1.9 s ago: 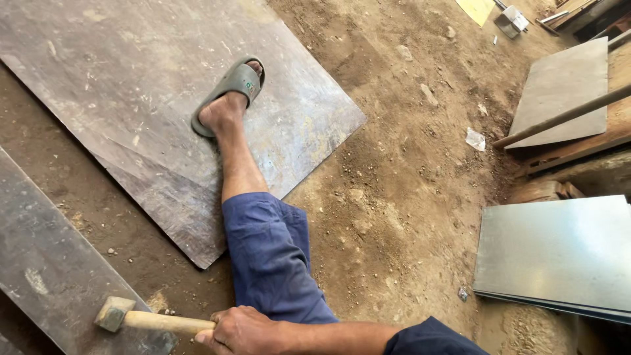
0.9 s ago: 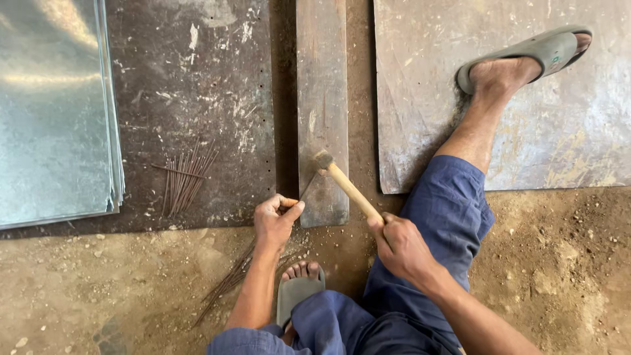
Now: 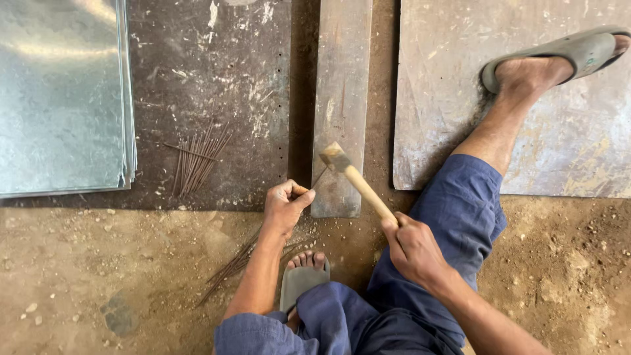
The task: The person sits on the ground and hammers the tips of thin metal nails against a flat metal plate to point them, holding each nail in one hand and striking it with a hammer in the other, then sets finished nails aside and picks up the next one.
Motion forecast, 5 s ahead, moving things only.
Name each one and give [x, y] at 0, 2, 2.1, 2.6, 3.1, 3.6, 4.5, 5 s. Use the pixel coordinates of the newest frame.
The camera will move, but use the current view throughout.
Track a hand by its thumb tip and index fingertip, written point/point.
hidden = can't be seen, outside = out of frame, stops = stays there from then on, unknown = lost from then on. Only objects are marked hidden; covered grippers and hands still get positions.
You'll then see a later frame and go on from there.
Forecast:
wooden-handled hammer: [359, 183] [323, 202] [324, 186] [332, 192] [327, 150] [323, 155] [326, 142] [341, 116]
thin rusty nail: [318, 178] hidden hidden [278, 172] [282, 154] [277, 151] [277, 139] [280, 134]
left hand: [314, 195]/[309, 198] [277, 197]/[276, 196] [276, 198]/[275, 199] [269, 188]/[268, 188] [267, 177]/[266, 178] [263, 169]/[265, 171] [263, 155]/[264, 159] [253, 155]/[258, 151]
right hand: [385, 230]/[392, 244] [357, 227]/[352, 240] [352, 230]/[359, 243] [343, 220]/[351, 234] [347, 191]/[352, 207] [344, 190]/[355, 208] [345, 172]/[353, 187] [357, 161]/[364, 188]

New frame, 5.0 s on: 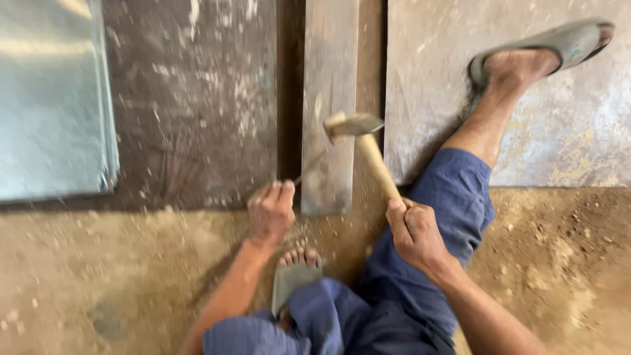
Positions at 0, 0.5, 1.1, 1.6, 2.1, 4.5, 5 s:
wooden-handled hammer: [373, 158] [354, 170] [348, 165] [359, 164] [356, 162] [361, 204] [352, 179]
thin rusty nail: [311, 169] [301, 177] [300, 173] [303, 169] [307, 164] hidden hidden
right hand: [390, 200]/[395, 222] [380, 208]/[389, 227] [370, 203]/[381, 224] [375, 196]/[384, 216] [376, 201]/[390, 223] [369, 224]/[379, 241] [371, 228]/[386, 242]

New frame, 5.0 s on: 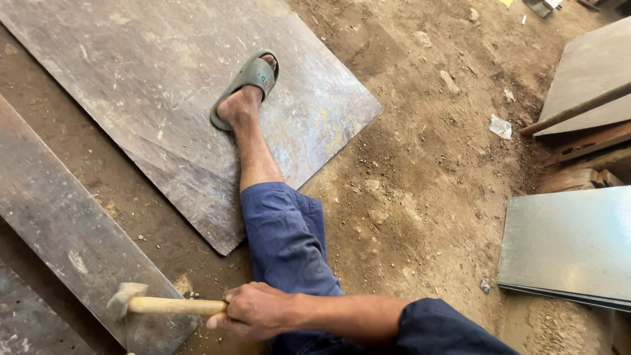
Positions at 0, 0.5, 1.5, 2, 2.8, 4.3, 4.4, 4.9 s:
wooden-handled hammer: [166, 306] [173, 293] [158, 285] [172, 298] [154, 291] [167, 303] [170, 291] [167, 322]
thin rusty nail: hidden hidden [117, 329] [121, 333] [118, 332] [127, 340] [128, 331] [133, 345]
right hand: [215, 327]/[244, 319] [225, 312]/[237, 317] [205, 295]/[226, 298] [207, 305]/[225, 306] [202, 309]/[227, 308] [211, 308]/[237, 311] [217, 304]/[241, 309] [216, 323]/[240, 323]

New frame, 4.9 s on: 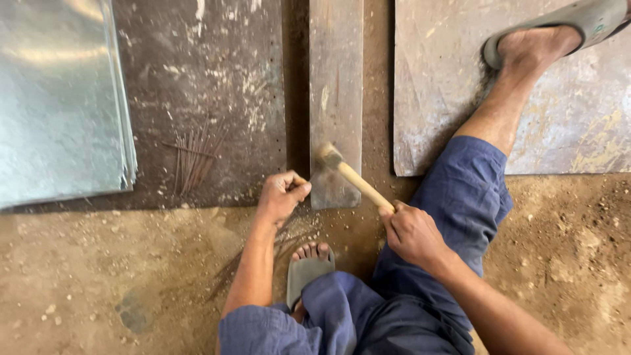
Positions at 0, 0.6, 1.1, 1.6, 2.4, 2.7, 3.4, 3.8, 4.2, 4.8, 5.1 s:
wooden-handled hammer: [355, 179] [369, 172] [382, 161] [359, 175] [369, 187] [382, 179] [370, 177] [360, 165] [364, 158] stops
right hand: [386, 212]/[397, 228] [394, 205]/[400, 217] [400, 202]/[405, 219] [389, 211]/[401, 228] [390, 210]/[401, 228] [399, 200]/[402, 212] [393, 207]/[402, 225] [384, 205]/[398, 226] [387, 197]/[397, 219] [384, 202]/[398, 224] [383, 200]/[396, 221]

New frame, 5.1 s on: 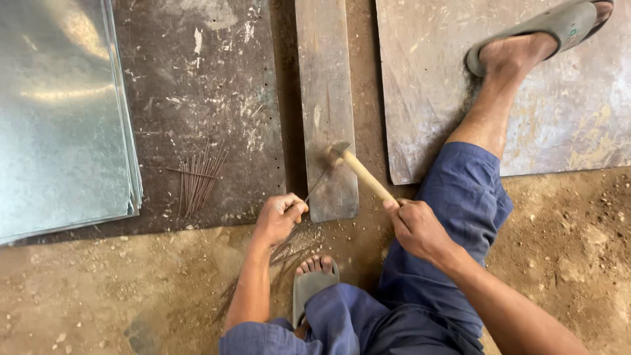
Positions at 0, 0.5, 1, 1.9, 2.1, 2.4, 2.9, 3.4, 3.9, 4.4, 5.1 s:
wooden-handled hammer: [361, 172] [363, 184] [360, 198] [356, 198] [357, 202] [359, 205] [357, 207] [354, 197] hidden hidden [353, 198]
left hand: [303, 205]/[305, 210] [301, 201]/[306, 207] [301, 199]/[306, 206] [201, 164]/[160, 173] [190, 179]/[178, 164] [187, 188]/[173, 178] [277, 268]/[276, 258] [272, 259]/[270, 253] [282, 261]/[278, 247] [279, 267]/[271, 249] [272, 215]/[275, 207]
right hand: [386, 211]/[401, 231] [386, 212]/[395, 225] [383, 225]/[389, 236] [379, 226]/[397, 244] [378, 227]/[388, 238] [378, 231]/[390, 246] [376, 233]/[387, 244] [377, 224]/[379, 225] unknown

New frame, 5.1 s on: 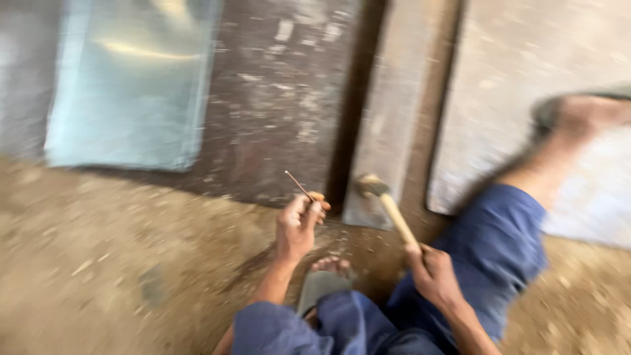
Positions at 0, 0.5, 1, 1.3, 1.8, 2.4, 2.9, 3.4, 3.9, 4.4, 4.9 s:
wooden-handled hammer: [393, 212] [407, 222] [412, 192] [422, 204] [410, 193] [412, 187] [429, 219] [407, 187] [417, 198] [413, 197] [397, 206]
thin rusty nail: [300, 186] [362, 177] [362, 177] [362, 180] [360, 180] [362, 179] [361, 180] [360, 181] [363, 179] [360, 183] [356, 191]
left hand: [318, 204]/[321, 198] [355, 203]/[353, 197] [349, 197]/[345, 197] [350, 196]/[346, 195] [350, 198]/[347, 197] [350, 197]/[345, 196] [350, 194]/[346, 196] stops
right hand: [413, 249]/[411, 259] [420, 259]/[425, 282] [426, 232]/[426, 243] [433, 241]/[432, 255] [429, 241]/[434, 261] [430, 238]/[436, 263] [434, 244]/[434, 257] [430, 234]/[437, 256] [437, 235]/[433, 244] [433, 243]/[439, 261] [424, 254]/[434, 269]

